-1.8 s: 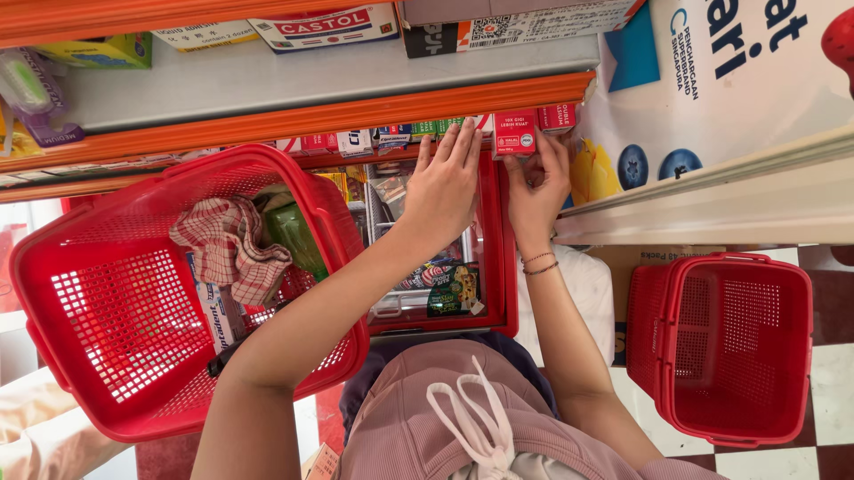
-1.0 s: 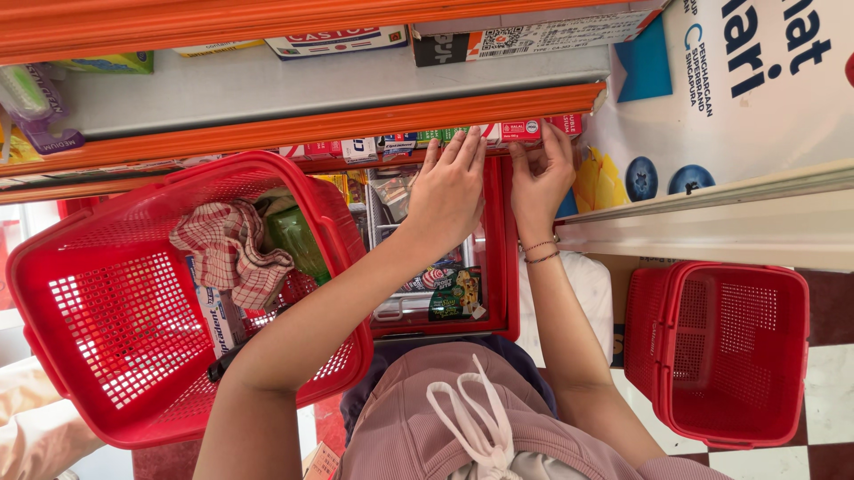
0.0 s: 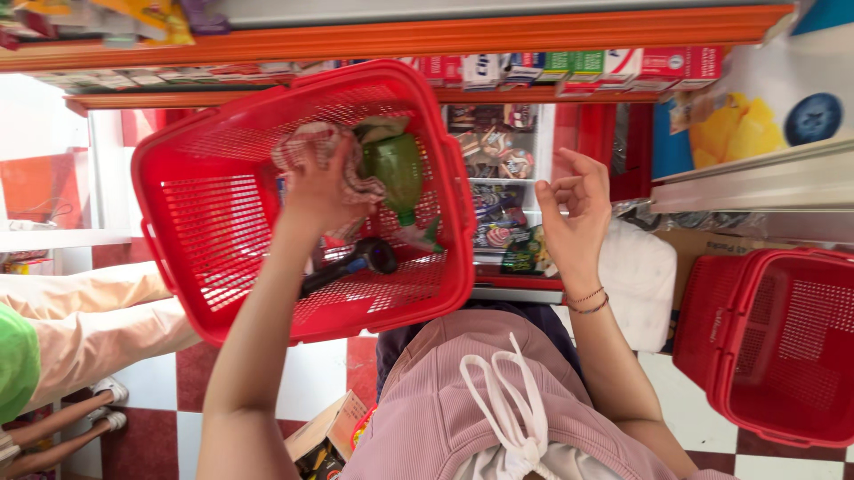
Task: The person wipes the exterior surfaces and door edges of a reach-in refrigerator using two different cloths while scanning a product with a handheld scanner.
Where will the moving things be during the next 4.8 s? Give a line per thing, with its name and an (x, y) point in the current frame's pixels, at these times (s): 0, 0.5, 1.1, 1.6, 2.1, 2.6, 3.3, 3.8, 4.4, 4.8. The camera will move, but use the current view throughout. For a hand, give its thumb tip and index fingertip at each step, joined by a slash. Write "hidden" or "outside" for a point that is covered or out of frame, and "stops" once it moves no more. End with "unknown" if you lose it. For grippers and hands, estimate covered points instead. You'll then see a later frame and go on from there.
red and white checkered cloth: (318, 157) (362, 260) (330, 265) stops
olive green cloth: (380, 129) (380, 129) (292, 180) (214, 225) (121, 197) (121, 186) (132, 223) (389, 404) (714, 386) (607, 376)
large red and white Pepsodent box: hidden hidden hidden hidden (320, 226) (335, 218) (354, 310) (551, 245) (656, 246) (679, 326)
left hand: (368, 210)/(340, 139) (364, 245)/(369, 205) (337, 173)/(331, 166) (295, 218)/(252, 130) (217, 181)/(208, 153) (194, 179)/(198, 147) (311, 272)/(315, 234) (412, 363)/(454, 337) (593, 358)/(649, 335) (505, 303)/(512, 269)
right hand: (539, 183)/(560, 152) (458, 210)/(468, 183) (446, 218)/(452, 202) (348, 194)/(353, 169) (315, 210)/(326, 186) (317, 198)/(342, 181) (383, 238)/(394, 201) (588, 264)/(590, 211) (650, 324)/(641, 268) (735, 333)/(680, 271)

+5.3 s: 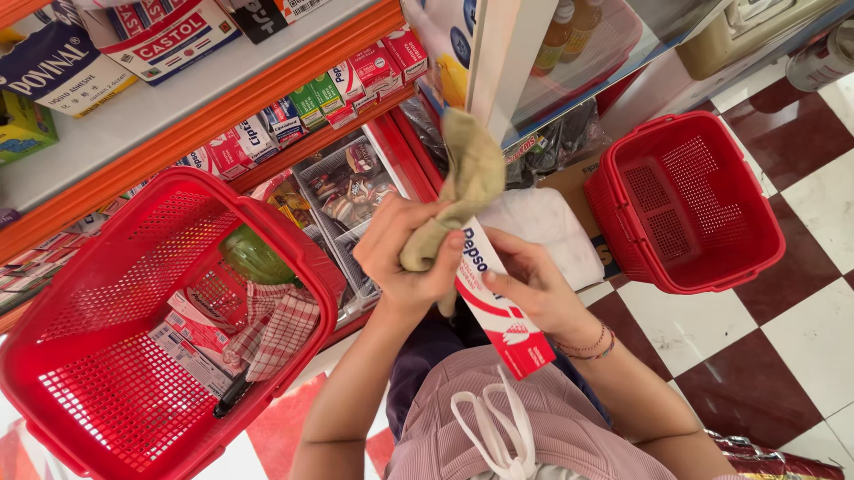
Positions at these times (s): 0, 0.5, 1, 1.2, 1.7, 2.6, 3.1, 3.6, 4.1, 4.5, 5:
red and white checkered cloth: (275, 328) (275, 328) (275, 328) (275, 328) (275, 328) (275, 328) (275, 328) (339, 286) (317, 247) (379, 221) (406, 217)
olive green cloth: (460, 193) (501, 269) (392, 218) (404, 218) (497, 231) (426, 220) (214, 263) (167, 290) stops
large red and white Pepsodent box: (494, 296) (557, 158) (505, 247) (503, 260) (542, 143) (489, 143) (508, 182) (437, 236) (439, 247) (386, 340) (408, 321)
left hand: (460, 227)/(444, 204) (505, 315)/(491, 287) (463, 230)/(397, 147) (467, 217)/(435, 172) (520, 277)/(517, 243) (495, 283)/(488, 245) (268, 307)/(260, 283) (354, 295)/(310, 288) (319, 278)/(308, 230) (379, 287)/(375, 237) (395, 279)/(401, 231)
right hand: (483, 277)/(466, 232) (567, 176)/(552, 146) (500, 212)/(472, 213) (514, 216)/(477, 217) (556, 179)/(520, 162) (518, 201)/(493, 167) (546, 185)/(499, 169) (459, 223)/(417, 222) (452, 251)/(438, 216) (410, 285)/(405, 256) (447, 284)/(430, 254)

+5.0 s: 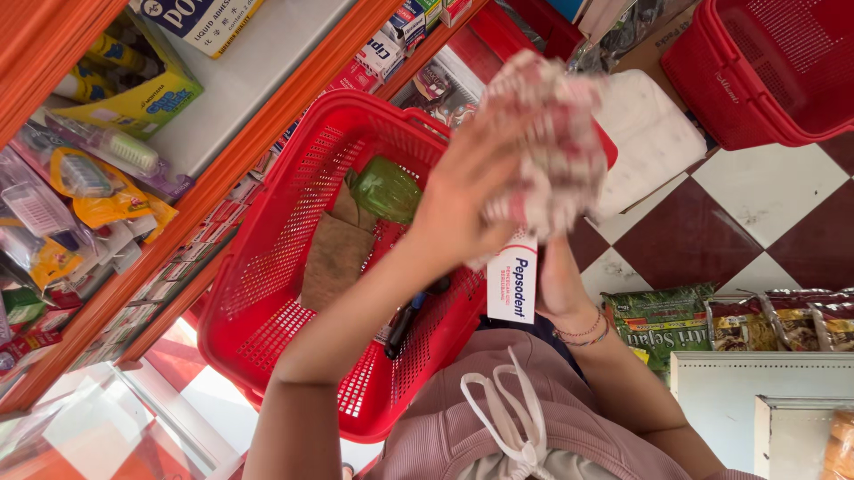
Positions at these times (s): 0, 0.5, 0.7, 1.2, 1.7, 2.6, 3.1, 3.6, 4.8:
red and white checkered cloth: (544, 140) (535, 152) (504, 139) (549, 218) (602, 206) (560, 242) (353, 176) (355, 219) (355, 219)
black handheld barcode scanner: (407, 320) (407, 320) (407, 320) (407, 320) (407, 320) (407, 320) (407, 320) (418, 292) (597, 329)
large red and white Pepsodent box: (515, 260) (532, 247) (549, 201) (632, 138) (676, 103) (640, 131) (578, 170) (524, 210) (697, 198)
left hand: (520, 215)/(522, 161) (522, 181)/(519, 150) (517, 167)/(514, 133) (553, 267)/(548, 228) (558, 243)/(581, 174) (527, 259)/(554, 227) (357, 205)/(351, 174) (422, 318)/(404, 301) (537, 371)/(571, 332)
right hand: (556, 214)/(525, 188) (567, 190)/(544, 180) (548, 209)/(542, 177) (651, 158)/(699, 115) (690, 188)/(673, 139) (692, 148)/(637, 115) (643, 162)/(575, 160) (572, 188)/(508, 178) (733, 167)/(638, 160)

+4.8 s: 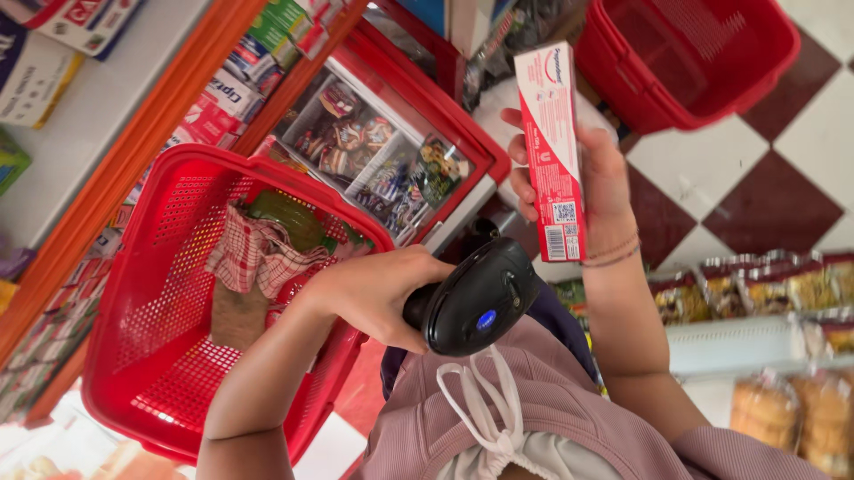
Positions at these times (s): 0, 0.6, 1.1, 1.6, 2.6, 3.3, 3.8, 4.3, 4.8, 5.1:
black handheld barcode scanner: (474, 300) (477, 150) (387, 44) outside outside outside outside (307, 166) (197, 293) (216, 284)
large red and white Pepsodent box: (551, 153) (509, 50) outside outside outside outside outside outside hidden hidden
left hand: (426, 350)/(460, 306) (511, 195)/(492, 147) (439, 54)/(431, 49) outside outside outside outside (379, 169)/(359, 163) (232, 266)/(238, 262) (244, 259)/(238, 256)
right hand: (585, 118)/(505, 121) (527, 124)/(510, 43) outside outside outside outside outside outside (263, 247)/(259, 252) (299, 246)/(289, 238)

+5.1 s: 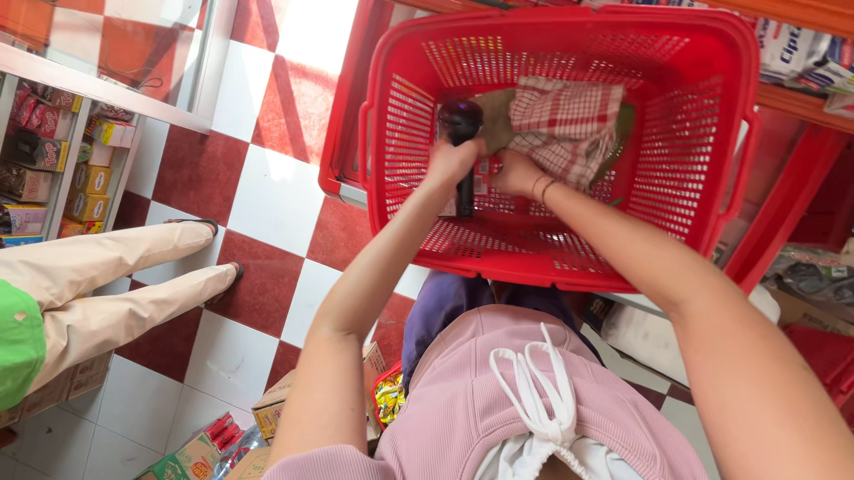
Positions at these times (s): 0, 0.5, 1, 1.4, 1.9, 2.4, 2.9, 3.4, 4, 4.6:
black handheld barcode scanner: (460, 131) (464, 125) (451, 125) (453, 119) (505, 155) (639, 222) (789, 385) (808, 403) (805, 205) (830, 203)
small red and white Pepsodent box: hidden hidden (490, 171) (516, 175) (591, 219) (708, 268) (808, 255) (825, 258) (785, 272) outside
left hand: (482, 141)/(474, 131) (484, 134)/(482, 133) (472, 132)/(469, 130) (471, 136)/(474, 122) (513, 199)/(516, 164) (643, 294)/(672, 229) (756, 425)/(749, 386) (767, 445)/(771, 406) (788, 279)/(826, 232) (817, 269)/outside
right hand: (488, 179)/(488, 163) (478, 159)/(493, 146) (480, 180)/(498, 136) (521, 167)/(514, 169) (642, 268)/(636, 232) (808, 333)/(807, 282) outside outside outside/(817, 308) outside

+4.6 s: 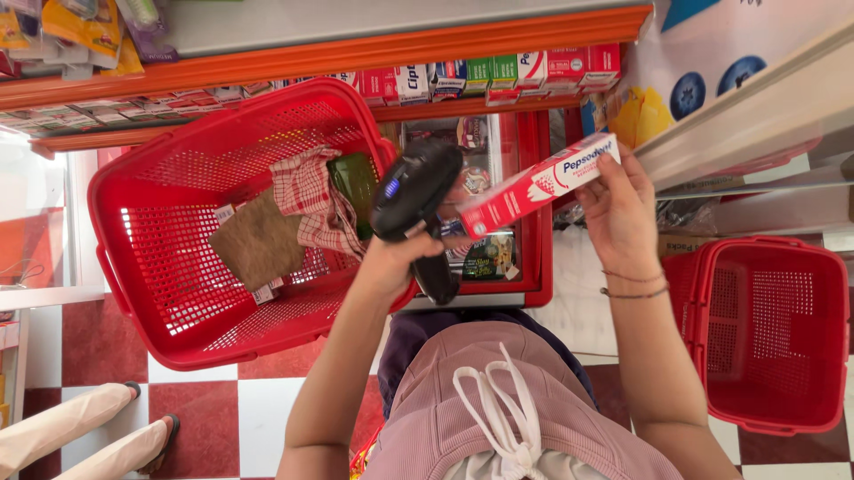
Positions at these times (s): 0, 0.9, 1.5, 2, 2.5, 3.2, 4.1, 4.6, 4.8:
black handheld barcode scanner: (418, 200) (422, 174) (445, 136) (456, 101) (422, 126) (162, 237) (195, 249) (189, 248) (181, 247)
small red and white Pepsodent box: (539, 185) (526, 125) (492, 103) (496, 83) hidden hidden hidden hidden hidden
small red and white Pepsodent box: hidden hidden hidden hidden hidden hidden (276, 219) (281, 233) (255, 225)
left hand: (436, 251)/(445, 175) (456, 211)/(449, 157) (471, 171)/(472, 134) (485, 135)/(483, 105) (452, 168)/(453, 131) (200, 248)/(197, 242) (224, 256)/(226, 256) (221, 260)/(221, 263) (216, 260)/(216, 262)
right hand: (606, 158)/(599, 138) (546, 172)/(552, 166) (496, 135)/(499, 130) (498, 91)/(498, 92) (506, 86)/(498, 103) (247, 231)/(234, 210) (271, 240)/(275, 202) (280, 241)/(283, 222) (257, 220)/(259, 205)

